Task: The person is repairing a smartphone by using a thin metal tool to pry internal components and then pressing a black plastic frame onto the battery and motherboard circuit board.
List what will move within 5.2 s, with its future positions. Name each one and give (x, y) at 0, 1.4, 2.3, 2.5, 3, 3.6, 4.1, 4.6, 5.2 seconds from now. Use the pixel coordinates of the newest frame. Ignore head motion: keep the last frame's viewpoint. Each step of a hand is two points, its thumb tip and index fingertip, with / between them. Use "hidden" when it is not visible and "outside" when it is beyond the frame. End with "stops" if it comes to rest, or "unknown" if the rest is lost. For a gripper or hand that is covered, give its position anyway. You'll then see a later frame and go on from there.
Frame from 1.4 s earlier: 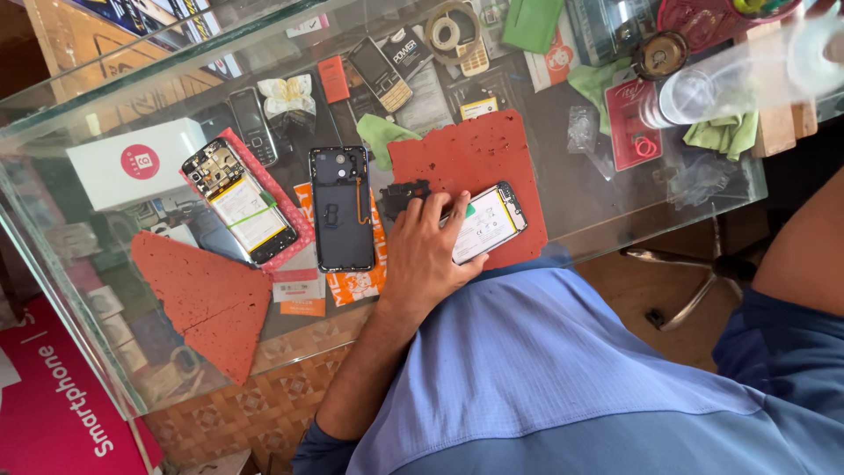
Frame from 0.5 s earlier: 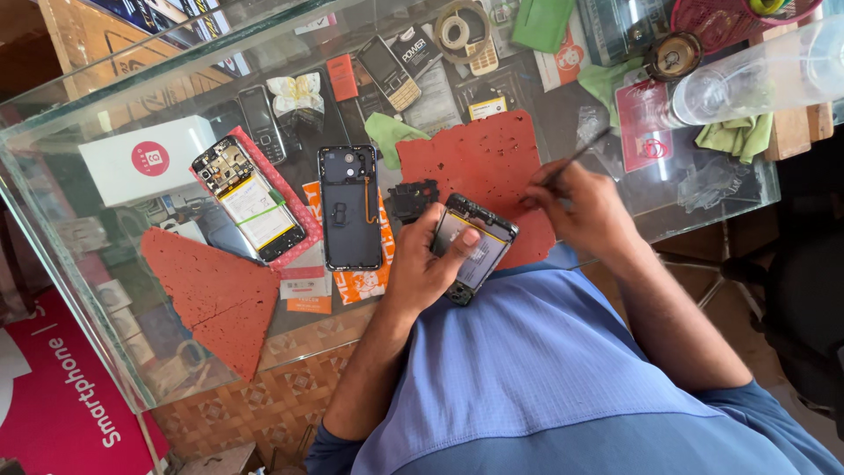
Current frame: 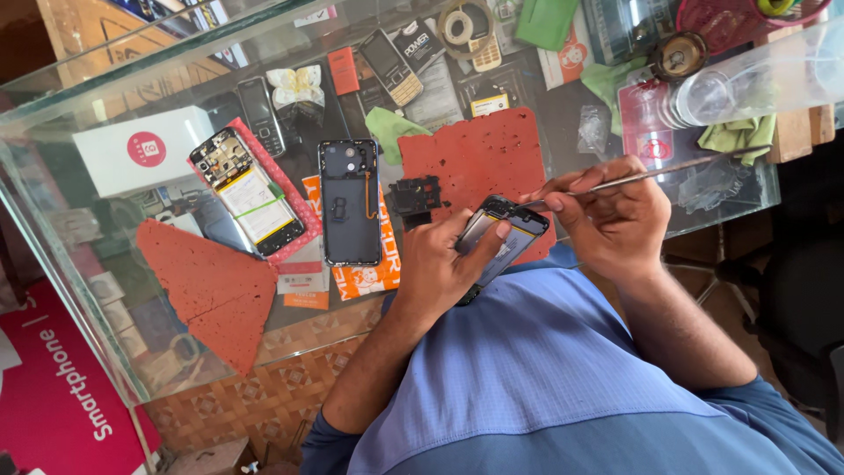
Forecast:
opened smartphone with white battery and green pull tab: (493, 247) (496, 241) (514, 200) (493, 204) (488, 209) (513, 203) (533, 229) (532, 238) (535, 246)
thin metal pry tool: (644, 175) (557, 204) (629, 99) (644, 93) (617, 120) (641, 168) (694, 172) (688, 169) (658, 156)
small black and white phone speaker module: (517, 211) (521, 198) (628, 114) (632, 114) (593, 131) (599, 137) stops
left hand: (506, 228)/(483, 233) (504, 223)/(504, 198) (523, 229)/(523, 161) (492, 209)/(478, 161) (437, 198)/(425, 163) (525, 230)/(498, 176) (525, 227)/(515, 206) (530, 225)/(525, 210) (532, 236)/(528, 217)
right hand: (556, 198)/(582, 184) (543, 211)/(541, 194) (622, 126)/(634, 118) (642, 131)/(642, 137) (605, 140)/(624, 141) (622, 170)/(615, 166) (632, 172)/(645, 165) (629, 174)/(637, 169) (625, 174)/(624, 172)

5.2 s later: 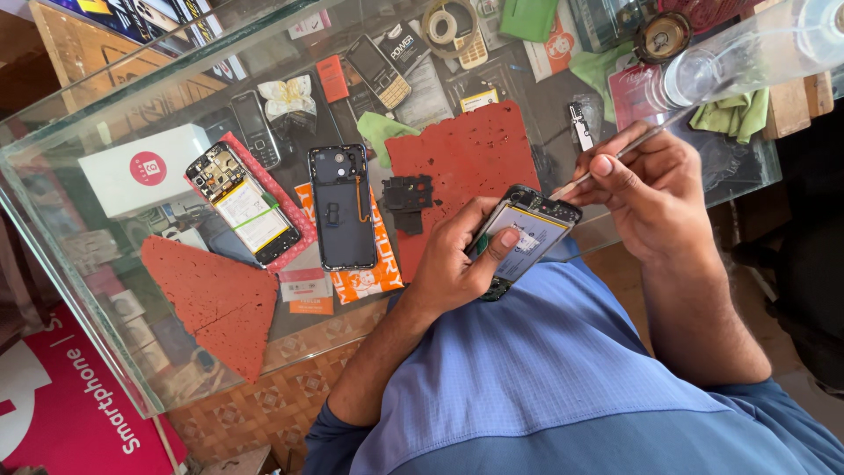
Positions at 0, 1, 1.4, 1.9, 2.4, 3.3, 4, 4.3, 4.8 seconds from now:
opened smartphone with white battery and green pull tab: (521, 241) (508, 235) (511, 236) (499, 236) (497, 235) (497, 234) (491, 241) stops
thin metal pry tool: (640, 141) (654, 185) (625, 141) (623, 175) (604, 194) (652, 169) (620, 161) (599, 149) (612, 188)
left hand: (517, 233)/(513, 213) (504, 222)/(504, 202) (507, 221)/(506, 205) (489, 196)/(490, 215) (484, 194)/(484, 216) (489, 198)/(492, 201) (482, 202)/(488, 210) stops
right hand: (608, 161)/(607, 160) (564, 187)/(580, 175) (561, 169)/(571, 164) (559, 183)/(571, 181) (553, 190)/(563, 189) (597, 193)/(555, 184) (570, 173)/(560, 171) (571, 158)/(560, 161) (571, 188)/(559, 183)

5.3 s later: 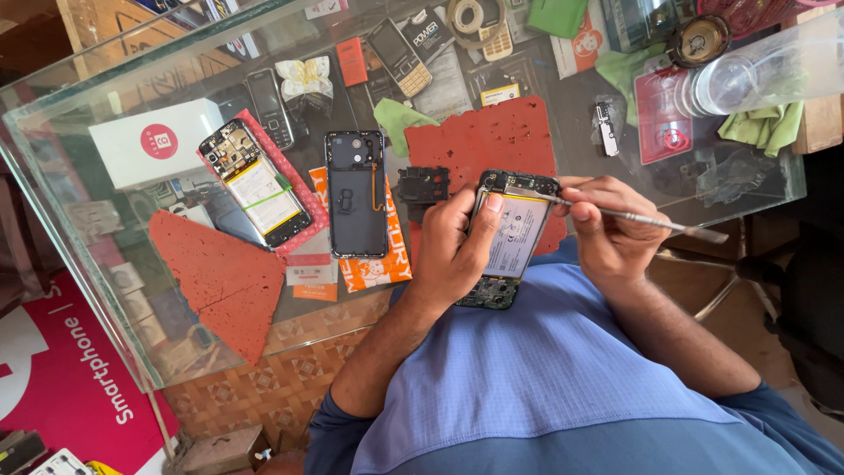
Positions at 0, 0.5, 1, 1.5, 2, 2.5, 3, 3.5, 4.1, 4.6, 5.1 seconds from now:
opened smartphone with white battery and green pull tab: (506, 239) (508, 239) (508, 241) (507, 238) (516, 245) (515, 254) (507, 250) (508, 252) (554, 273) (561, 286) (533, 267)
thin metal pry tool: (620, 215) (617, 189) (622, 194) (645, 172) (580, 218) (558, 222) (545, 216) (546, 226) (630, 232) (626, 267) (580, 232)
left hand: (497, 198)/(496, 216) (498, 198)/(495, 219) (500, 199)/(494, 224) (498, 196)/(501, 213) (513, 213)/(518, 209) (511, 222)/(516, 198) (506, 216)/(511, 206) (499, 214)/(508, 215) (548, 242)/(560, 225) (555, 263)/(566, 239) (541, 234)/(548, 222)
right hand: (577, 205)/(569, 191) (585, 196)/(572, 184) (585, 202)/(571, 190) (619, 177)/(595, 169) (541, 208)/(542, 187) (526, 209)/(536, 207) (513, 217)/(527, 204) (519, 222)/(526, 209) (569, 234)/(588, 225) (571, 253)/(576, 251) (553, 239)/(568, 225)

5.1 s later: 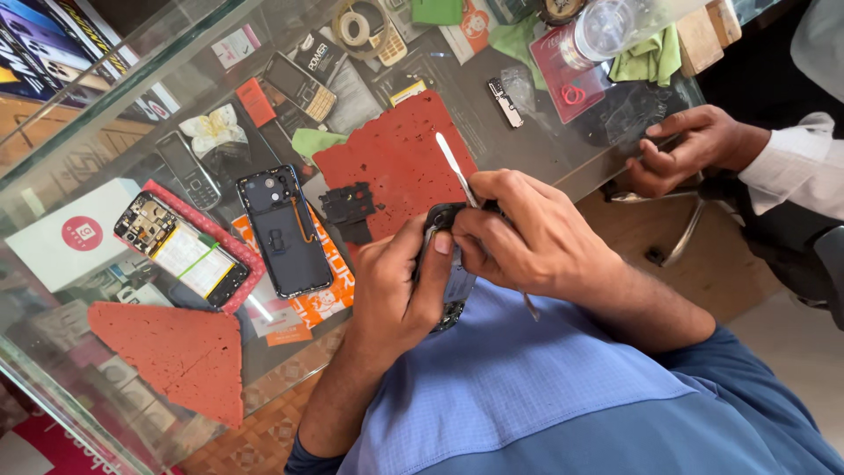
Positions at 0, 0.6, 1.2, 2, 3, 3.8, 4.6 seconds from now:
opened smartphone with white battery and green pull tab: (450, 267) (447, 268) (448, 268) (475, 268) (497, 262) (498, 259) (484, 255)
thin metal pry tool: (483, 218) (486, 217) (603, 134) (559, 236) (567, 250) (562, 251) (547, 252)
left hand: (444, 233)/(452, 217) (440, 228)/(447, 225) (418, 234)/(432, 203) (468, 287)/(445, 231) (479, 294)/(439, 243) (483, 294)/(449, 246) (472, 286)/(438, 228)
right hand: (463, 232)/(466, 216) (476, 225)/(482, 209) (590, 133)/(595, 134) (520, 265)/(525, 245) (500, 272)/(532, 248) (499, 275)/(529, 248) (483, 266)/(512, 242)

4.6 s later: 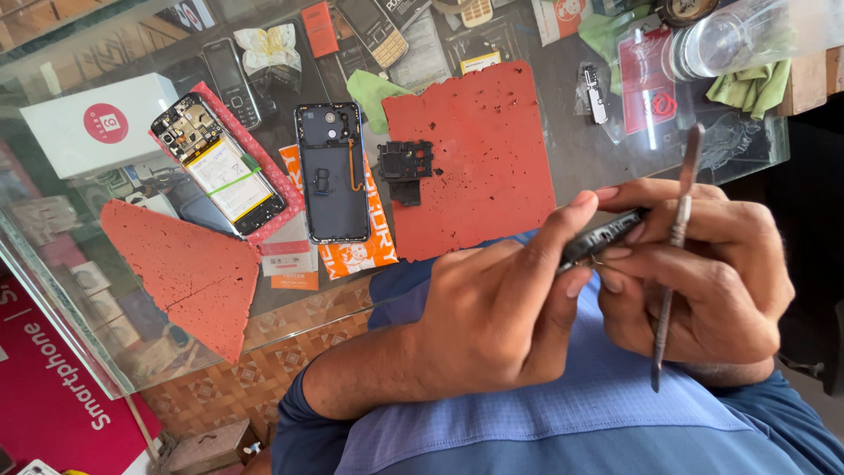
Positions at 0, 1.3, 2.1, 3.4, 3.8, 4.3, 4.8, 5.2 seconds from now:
opened smartphone with white battery and green pull tab: (601, 241) (601, 257) (598, 252) (550, 272) (544, 272) (541, 269) (521, 264) (521, 260)
thin metal pry tool: (674, 255) (685, 260) (676, 258) (706, 199) (636, 169) (731, 221) (727, 222) (709, 245)
left hand: (576, 269)/(567, 201) (580, 288)/(574, 211) (578, 284)/(569, 206) (527, 236)/(541, 184) (539, 244)/(544, 213) (540, 234)/(546, 201) (516, 220)/(514, 166) (519, 219)/(506, 160)
right hand: (593, 253)/(632, 236) (599, 259)/(640, 248) (589, 265)/(632, 242) (683, 207)/(680, 181) (597, 143)/(601, 106) (700, 221)/(698, 199) (636, 204)/(657, 187) (615, 212)/(637, 197)

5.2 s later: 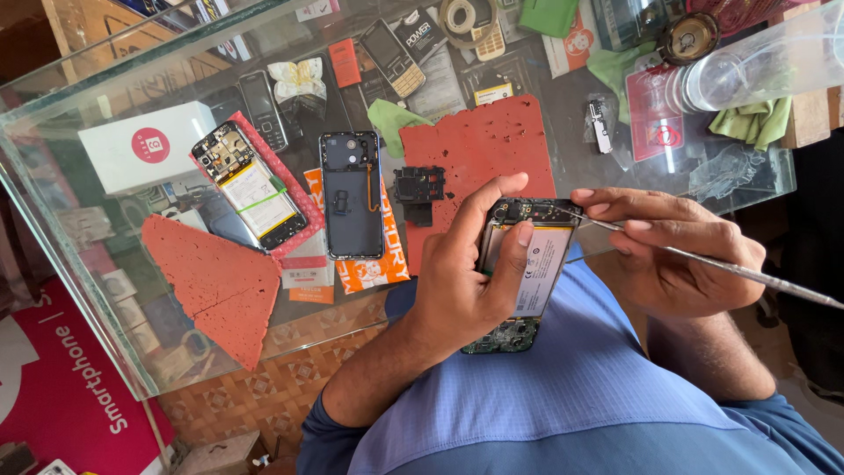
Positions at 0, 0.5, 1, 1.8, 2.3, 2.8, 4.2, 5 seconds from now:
opened smartphone with white battery and green pull tab: (527, 272) (530, 273) (530, 273) (574, 280) (578, 285) (572, 280) (546, 273) (545, 277)
thin metal pry tool: (705, 261) (704, 172) (700, 152) (709, 249) (704, 207) (708, 213) (696, 290) (676, 180)
left hand: (527, 232)/(515, 178) (533, 235)/(528, 179) (535, 236)/(536, 183) (566, 288)/(566, 211) (571, 288)/(568, 216) (564, 279)/(565, 212) (541, 256)/(536, 187) (542, 252)/(543, 186)
right hand: (617, 228)/(638, 215) (628, 190)/(639, 185) (630, 183)/(634, 190) (664, 233)/(661, 224) (667, 214)/(668, 222) (670, 210)/(677, 210) (605, 237)/(637, 238) (632, 192)/(633, 199)

